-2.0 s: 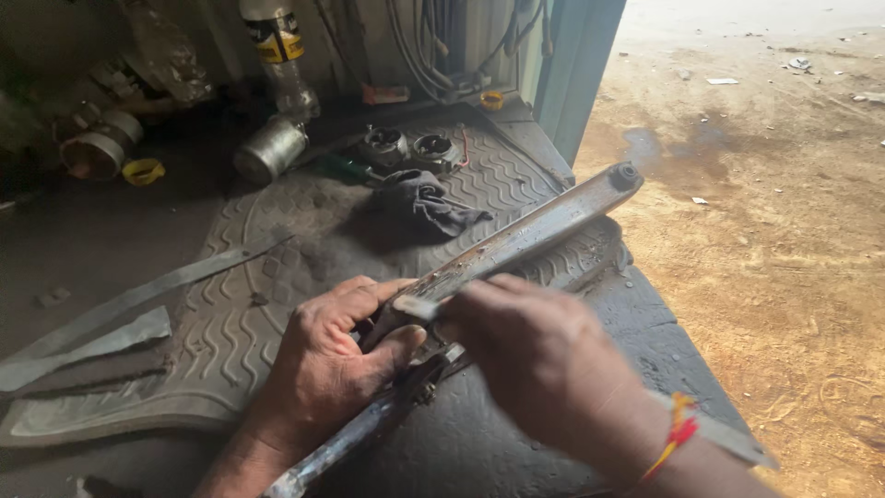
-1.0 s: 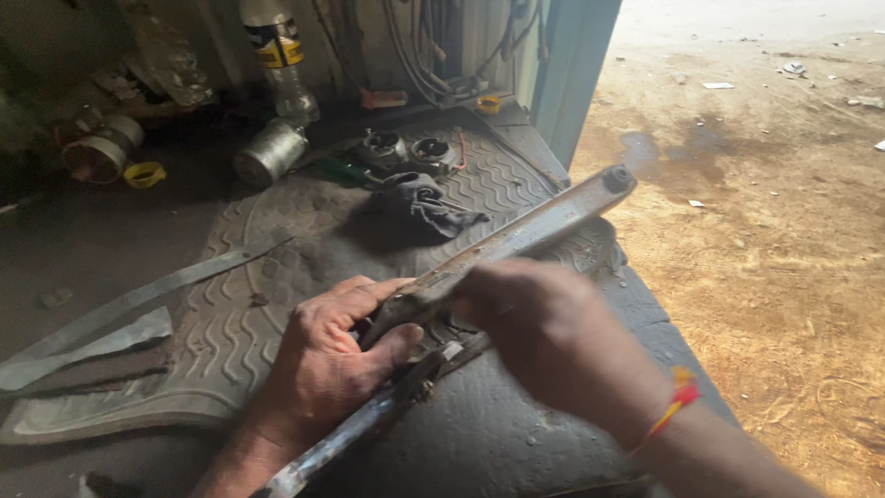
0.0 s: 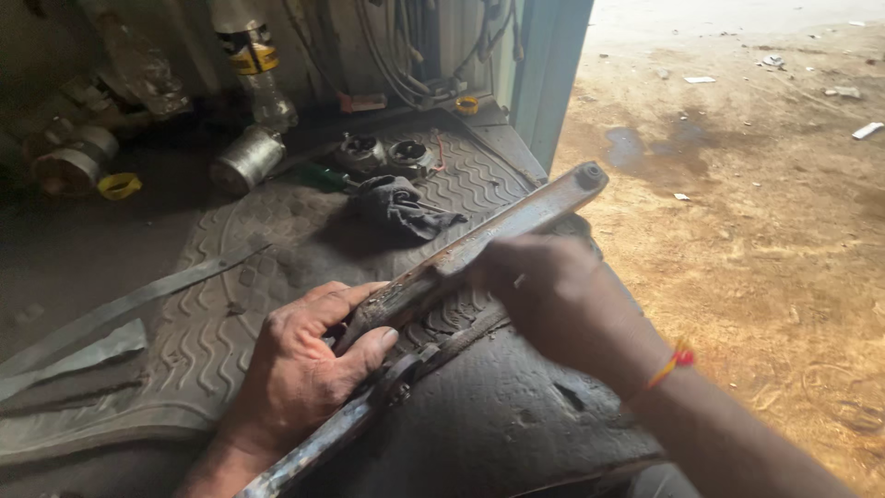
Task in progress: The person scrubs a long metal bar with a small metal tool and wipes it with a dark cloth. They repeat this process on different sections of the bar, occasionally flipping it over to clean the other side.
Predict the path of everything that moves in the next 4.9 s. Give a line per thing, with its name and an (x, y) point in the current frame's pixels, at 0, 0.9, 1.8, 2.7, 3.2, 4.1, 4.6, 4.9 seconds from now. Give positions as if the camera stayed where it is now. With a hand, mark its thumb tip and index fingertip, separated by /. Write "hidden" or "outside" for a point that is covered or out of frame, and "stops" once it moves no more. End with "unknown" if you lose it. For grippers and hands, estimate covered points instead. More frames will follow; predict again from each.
long metal bar with linkage: (442, 268) (441, 266) (439, 266) (440, 263) (433, 271) stops
hacksaw blade: (595, 339) (563, 378) (560, 386) (591, 357) (606, 346) (601, 328) (617, 356) (584, 367)
right hand: (483, 274)/(482, 280) (432, 332)/(434, 330) (428, 342)/(428, 343) (472, 297)/(469, 302) (497, 287)/(489, 294) (503, 264)/(494, 269) (484, 284)/(482, 292) (448, 330)/(442, 312)

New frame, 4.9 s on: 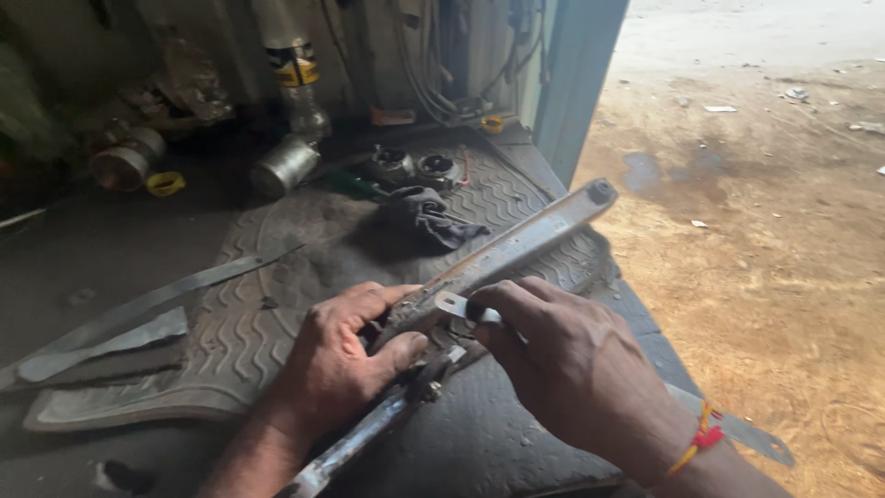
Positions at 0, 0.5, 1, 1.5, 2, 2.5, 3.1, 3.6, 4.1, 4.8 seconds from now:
long metal bar with linkage: (462, 277) (466, 278) (465, 277) (464, 274) (459, 280) (471, 273) (484, 267) (475, 274) (576, 245) (506, 260)
hacksaw blade: (615, 373) (576, 381) (607, 368) (588, 366) (625, 351) (705, 322) (668, 320) (668, 322) (618, 231) (605, 224)
dark cloth: (426, 220) (426, 220) (426, 220) (426, 220) (426, 220) (426, 220) (426, 220) (427, 232) (602, 235) (468, 308)
left hand: (418, 342)/(424, 293) (427, 344)/(430, 289) (425, 342)/(430, 290) (420, 334)/(424, 287) (413, 333)/(422, 287) (414, 338)/(423, 292) (345, 260)/(343, 265) (400, 231)/(424, 209) (587, 212)/(613, 199) (411, 326)/(458, 281)
right hand: (483, 331)/(478, 315) (457, 332)/(443, 319) (483, 306)/(474, 298) (458, 325)/(447, 314) (499, 290)/(491, 280) (590, 253)/(580, 250) (559, 277)/(556, 258) (566, 259)/(569, 245) (623, 240)/(629, 223) (612, 241)/(615, 229)

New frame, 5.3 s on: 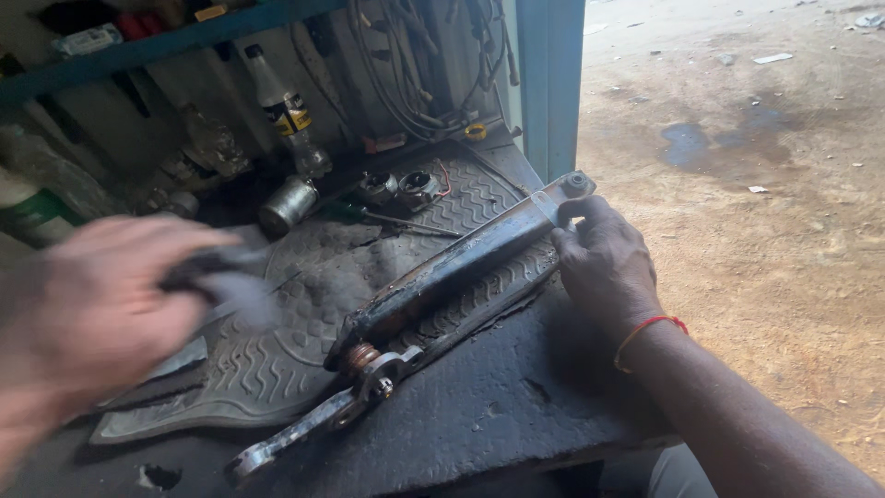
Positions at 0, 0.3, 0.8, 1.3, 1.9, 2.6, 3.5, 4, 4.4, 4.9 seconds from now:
long metal bar with linkage: (436, 279) (475, 243) (437, 275) (426, 278) (426, 279) (424, 281) (424, 279) (421, 285) (421, 287) (416, 295)
hacksaw blade: (550, 212) (556, 226) (643, 299) (595, 289) (553, 296) (509, 304) (553, 252) (535, 249) (536, 252) (513, 251)
dark cloth: (224, 281) (454, 297) (241, 318) (368, 271) (379, 284) stops
left hand: (185, 290)/(224, 249) (415, 286)/(451, 254) (224, 332)/(246, 306) (367, 275)/(367, 260) (378, 293)/(383, 272) (381, 297)/(386, 273) (378, 300)/(386, 275) (381, 297)/(388, 276) stops
right hand: (558, 230)/(567, 218) (542, 230)/(551, 214) (497, 260)/(496, 253) (468, 277)/(455, 255) (444, 288)/(427, 261) (411, 307)/(386, 283) (457, 274)/(445, 272) (443, 282)/(426, 276) (437, 286)/(424, 286) (424, 295)/(407, 287)

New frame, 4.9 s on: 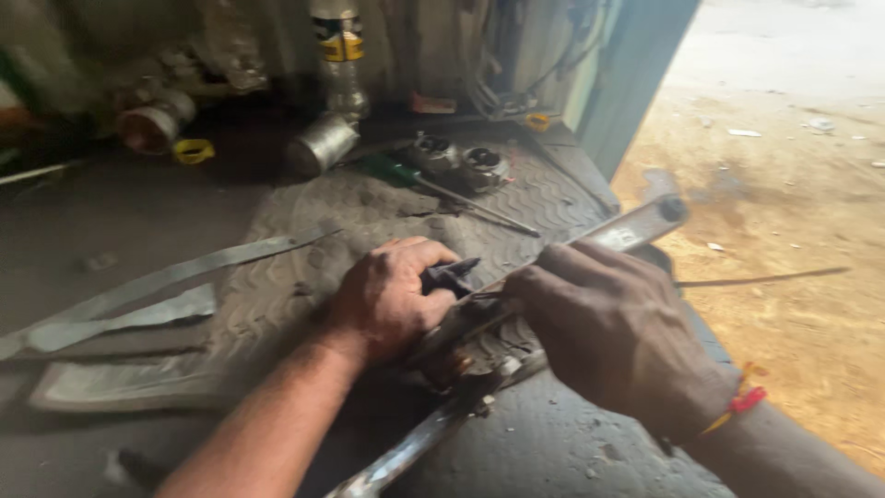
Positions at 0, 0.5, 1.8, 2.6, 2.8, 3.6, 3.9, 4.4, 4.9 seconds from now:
long metal bar with linkage: (495, 302) (484, 316) (560, 277) (571, 281) (560, 290) (588, 287) (549, 297) (562, 291) (530, 293)
hacksaw blade: (678, 285) (655, 289) (703, 287) (713, 284) (721, 282) (729, 290) (747, 286) (732, 310) (723, 330)
dark cloth: (445, 277) (443, 279) (462, 319) (549, 274) (546, 275) (536, 268) (455, 288) (312, 322) (382, 325)
left hand: (443, 291)/(449, 268) (445, 292)/(453, 269) (451, 340)/(461, 270) (509, 273)/(542, 234) (517, 276)/(562, 231) (512, 273)/(535, 228) (587, 250)/(573, 234) (273, 336)/(291, 301) (361, 363)/(403, 309)
right hand: (530, 309)/(515, 296) (528, 309)/(492, 288) (612, 253)/(604, 230) (646, 222)/(637, 205) (657, 223)/(656, 202) (655, 232)/(658, 208) (680, 232)/(688, 196) (639, 240)/(643, 198) (565, 283)/(557, 266)

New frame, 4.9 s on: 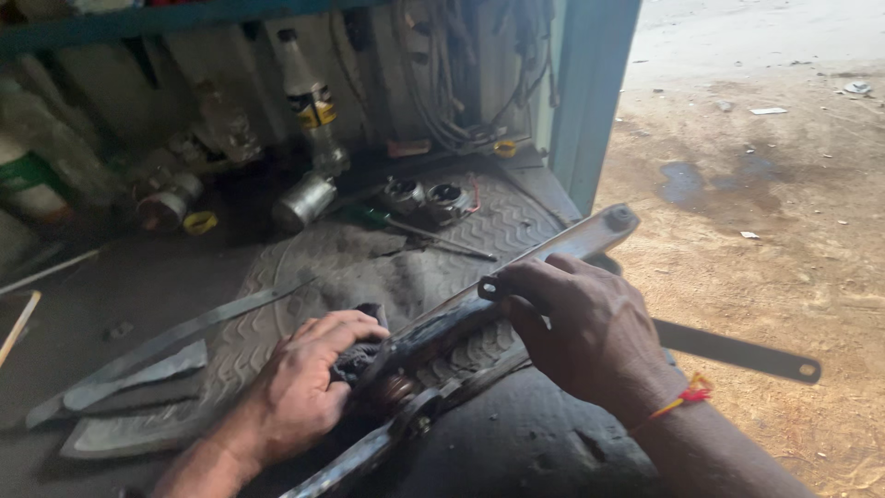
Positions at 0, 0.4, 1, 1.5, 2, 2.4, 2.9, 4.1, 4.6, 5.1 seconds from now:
long metal bar with linkage: (459, 315) (440, 313) (427, 327) (438, 324) (431, 317) (429, 318) (432, 318) (436, 321) (436, 320) (459, 310)
hacksaw blade: (655, 331) (594, 326) (591, 330) (588, 330) (608, 368) (619, 398) (594, 408) (585, 413) (569, 406) (578, 394)
dark cloth: (359, 353) (349, 367) (348, 367) (368, 340) (348, 380) (346, 386) (354, 397) (355, 406) (350, 410) (358, 406)
left hand: (342, 389)/(379, 336) (363, 405)/(377, 356) (362, 390)/(374, 358) (410, 330)/(389, 337) (371, 348)/(385, 353) (376, 357)/(389, 358) (378, 353)/(390, 352) (376, 354)/(401, 345) (375, 354)/(399, 349) (376, 356)/(401, 338)
right hand: (507, 301)/(500, 284) (458, 356)/(428, 339) (475, 312)/(459, 278) (477, 323)/(444, 281) (474, 367)/(442, 333) (482, 387)/(432, 347) (466, 365)/(427, 329) (455, 378)/(422, 348) (439, 379)/(411, 350) (443, 347)/(420, 319)

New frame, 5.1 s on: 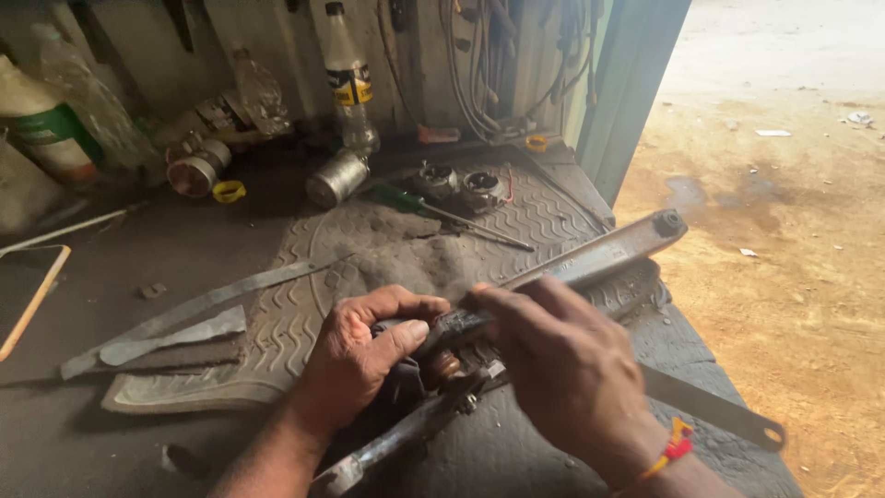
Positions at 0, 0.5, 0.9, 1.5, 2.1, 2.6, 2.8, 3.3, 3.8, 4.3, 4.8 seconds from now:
long metal bar with linkage: (523, 284) (500, 290) (505, 284) (508, 285) (520, 280) (513, 281) (509, 286) (494, 294) (492, 284) (594, 250) (608, 240)
hacksaw blade: (629, 373) (652, 378) (663, 381) (694, 369) (773, 333) (797, 326) (770, 340) (802, 323) (773, 324) (762, 321) (757, 324)
dark cloth: (398, 376) (393, 359) (392, 355) (394, 354) (389, 336) (367, 333) (364, 337) (353, 345) (355, 333) (575, 245) hidden
left hand: (418, 328)/(441, 313) (427, 327)/(444, 316) (424, 329)/(442, 315) (423, 328)/(440, 312) (425, 339)/(435, 315) (407, 339)/(411, 318) (408, 346)/(406, 323) (367, 349)/(381, 330) (380, 347)/(382, 325) (608, 283)/(571, 254) (616, 277)/(591, 249)
right hand: (491, 322)/(470, 293) (526, 332)/(498, 300) (524, 338)/(497, 307) (551, 314)/(531, 286) (652, 249)/(632, 242) (665, 243)/(642, 241) (660, 269)/(637, 253) (690, 248)/(663, 239) (671, 266)/(647, 247) (653, 260)/(637, 240) (656, 269)/(633, 240)

